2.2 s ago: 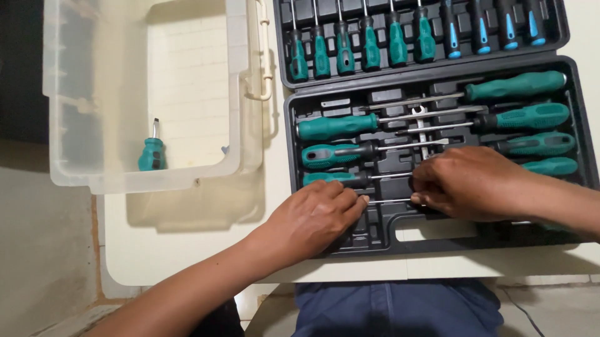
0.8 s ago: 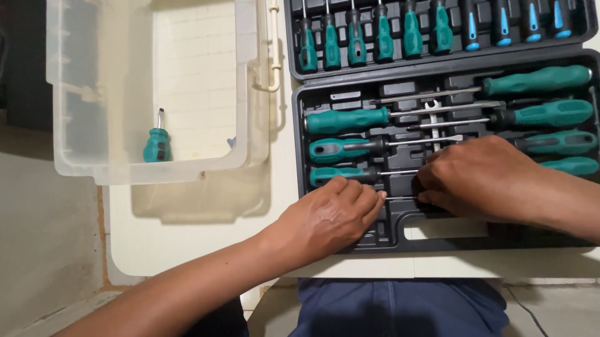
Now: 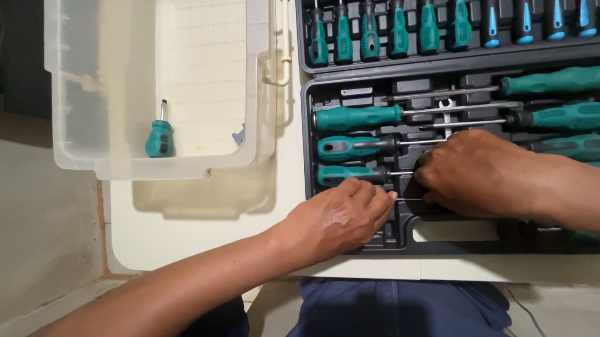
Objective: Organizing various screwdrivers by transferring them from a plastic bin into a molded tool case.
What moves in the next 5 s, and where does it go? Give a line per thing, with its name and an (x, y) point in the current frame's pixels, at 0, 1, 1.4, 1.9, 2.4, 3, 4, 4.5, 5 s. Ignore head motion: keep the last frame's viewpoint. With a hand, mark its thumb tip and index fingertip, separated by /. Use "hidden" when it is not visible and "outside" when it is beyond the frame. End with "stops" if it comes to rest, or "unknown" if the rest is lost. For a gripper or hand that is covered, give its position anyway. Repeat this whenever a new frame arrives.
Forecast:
small thin green and black screwdriver: (398, 199) (399, 199) (392, 200) (394, 199) (398, 199) (398, 200) (367, 201) (361, 199) (363, 197)
left hand: (366, 206)/(396, 193) (369, 205)/(396, 195) (360, 214)/(387, 196) (361, 212)/(389, 196) (367, 211)/(390, 193) (368, 211)/(389, 193) (318, 200)/(326, 183) (332, 208)/(333, 192) (274, 196)/(264, 192)
right hand: (429, 198)/(442, 186) (420, 198)/(429, 178) (422, 198)/(436, 179) (422, 197)/(435, 176) (434, 197)/(441, 180) (430, 197)/(439, 185) (424, 192)/(424, 180) (381, 194)/(392, 198) (406, 174)/(430, 173)

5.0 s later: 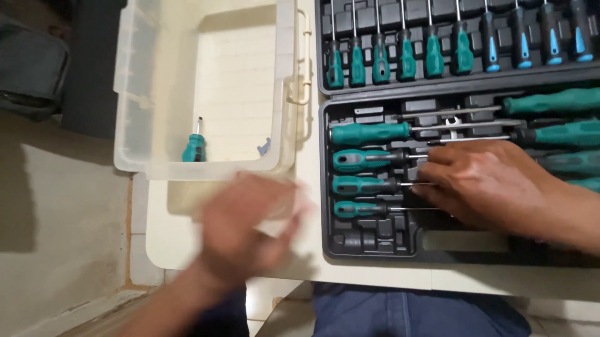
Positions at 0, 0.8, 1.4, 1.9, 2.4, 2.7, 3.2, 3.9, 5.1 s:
stubby green screwdriver: (195, 145) (193, 157) (205, 146) (204, 147) (251, 34) (414, 202) (378, 222) (365, 240) (367, 237)
left hand: (295, 196)/(287, 192) (202, 162)/(198, 155) (195, 127)/(196, 127) (198, 140)/(196, 145) (272, 54)/(254, 21) (418, 215)/(412, 182) (375, 239)/(372, 203) (361, 255)/(352, 222) (341, 239)/(347, 232)
right hand: (416, 186)/(439, 186) (435, 212)/(445, 200) (434, 211)/(451, 205) (440, 215)/(461, 210) (448, 200)/(440, 167) (438, 210)/(422, 173) (412, 231)/(416, 234) (404, 244)/(407, 241) (399, 241)/(413, 241)

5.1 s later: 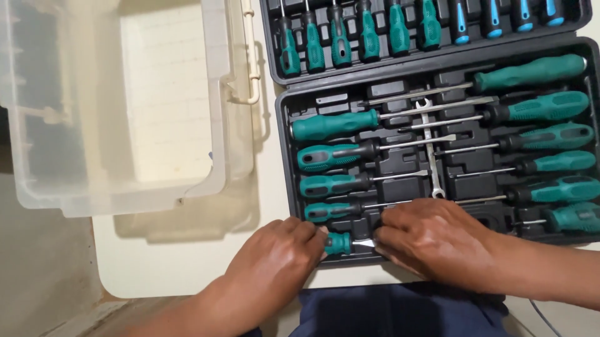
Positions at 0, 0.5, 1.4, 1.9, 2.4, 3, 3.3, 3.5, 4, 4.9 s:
left hand: (314, 247)/(320, 238) (320, 250)/(323, 236) (333, 267)/(321, 225) (331, 265)/(319, 221) (321, 252)/(321, 229) (321, 254)/(324, 230) (323, 252)/(324, 229) (319, 251)/(320, 235) (321, 253)/(322, 231) (322, 254)/(323, 239)
right hand: (375, 242)/(389, 241) (379, 241)/(397, 244) (388, 258)/(391, 234) (388, 257)/(386, 229) (377, 235)/(396, 234) (383, 234)/(392, 237) (391, 232)/(391, 239) (385, 239)/(385, 242) (384, 239)/(384, 236) (385, 238)/(385, 235)

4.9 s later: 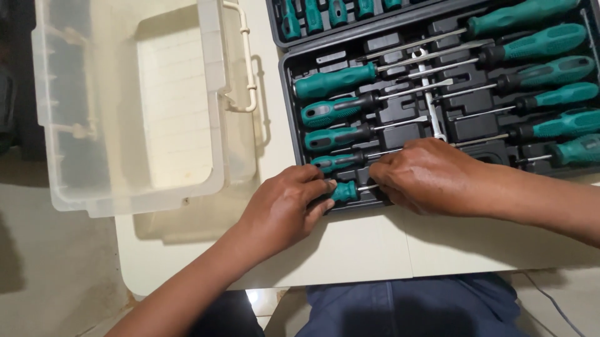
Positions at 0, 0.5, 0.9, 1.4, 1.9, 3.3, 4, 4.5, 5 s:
left hand: (329, 205)/(329, 192) (302, 186)/(321, 169) (330, 214)/(340, 186) (335, 209)/(337, 182) (331, 206)/(331, 176) (327, 210)/(355, 190) (343, 217)/(353, 185) (324, 198)/(318, 191) (323, 201)/(318, 186)
right hand: (391, 192)/(391, 188) (383, 187)/(387, 191) (385, 184)/(386, 187) (386, 184)/(396, 182) (392, 180)/(396, 183) (404, 183)/(396, 190) (403, 185)/(399, 191) (387, 184)/(394, 186) (385, 184)/(395, 184)

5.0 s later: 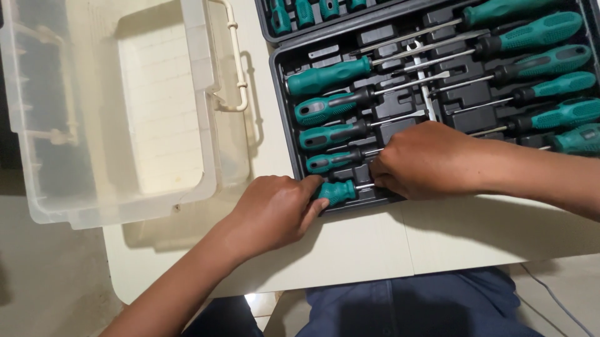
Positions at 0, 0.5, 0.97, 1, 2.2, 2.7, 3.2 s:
left hand: (320, 201)/(314, 186) (321, 206)/(312, 186) (322, 197)/(314, 186) (323, 198)/(314, 186) (316, 181)/(310, 169) (318, 174)/(309, 171) (319, 173)/(311, 154)
right hand: (382, 182)/(392, 181) (383, 182)/(395, 181) (385, 183)/(395, 181) (385, 183)/(394, 181) (408, 151)/(396, 141) (454, 126)/(458, 124) (492, 42)/(489, 34)

